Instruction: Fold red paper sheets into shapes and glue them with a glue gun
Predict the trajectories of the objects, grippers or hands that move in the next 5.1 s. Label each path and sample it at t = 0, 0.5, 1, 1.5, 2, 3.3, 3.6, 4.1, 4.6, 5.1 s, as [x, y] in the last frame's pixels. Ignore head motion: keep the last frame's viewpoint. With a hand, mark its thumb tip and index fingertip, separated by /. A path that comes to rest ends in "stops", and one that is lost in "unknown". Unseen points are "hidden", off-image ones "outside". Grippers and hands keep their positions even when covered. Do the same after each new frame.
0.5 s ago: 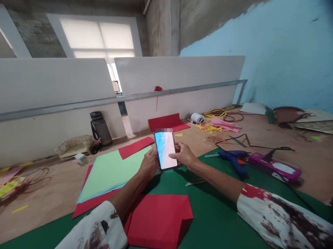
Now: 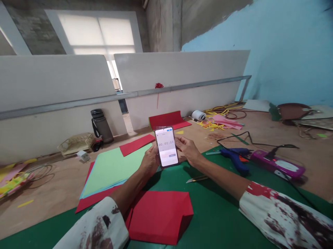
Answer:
right hand: [173, 139]/[172, 142] [174, 140]/[174, 148] [174, 153]/[169, 151] [174, 152]/[169, 151] [174, 152]/[172, 154] [174, 166]/[166, 151] stops

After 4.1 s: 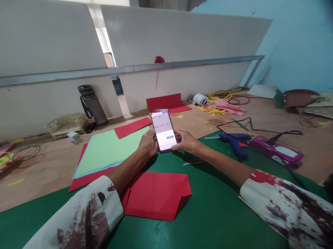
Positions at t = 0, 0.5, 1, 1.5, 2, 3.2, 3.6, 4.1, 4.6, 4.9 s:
right hand: [172, 149]/[166, 135] [173, 150]/[165, 135] [173, 151]/[165, 134] [172, 149]/[166, 135] [173, 151]/[165, 135] [172, 142]/[166, 136] [171, 140]/[167, 134] [171, 133]/[171, 132] [172, 139]/[169, 131] [175, 143]/[166, 130]

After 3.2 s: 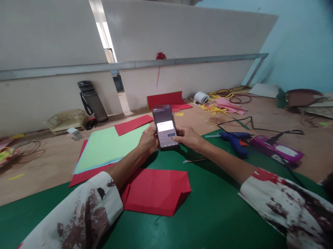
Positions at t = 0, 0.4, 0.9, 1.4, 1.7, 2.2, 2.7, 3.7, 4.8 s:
right hand: [172, 140]/[167, 134] [171, 137]/[167, 131] [171, 131]/[172, 129] [172, 137]/[169, 129] [175, 140]/[167, 127] [174, 126]/[171, 133] [174, 130]/[168, 133] [173, 128]/[168, 129] [174, 129]/[168, 130]

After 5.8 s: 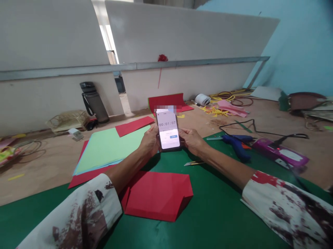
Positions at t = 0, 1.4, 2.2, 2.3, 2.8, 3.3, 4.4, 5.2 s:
left hand: [160, 125]/[166, 124] [161, 124]/[166, 125] [162, 124]/[167, 126] [162, 124]/[167, 126] [159, 125]/[162, 127] [162, 129]/[163, 131] [165, 131]/[166, 133] [167, 126]/[169, 120]
right hand: [173, 129]/[171, 131] [174, 129]/[172, 132] [174, 130]/[172, 132] [174, 130]/[172, 132] [173, 129]/[171, 133] [173, 127]/[172, 126] [174, 131]/[173, 133] [175, 129]/[174, 122]

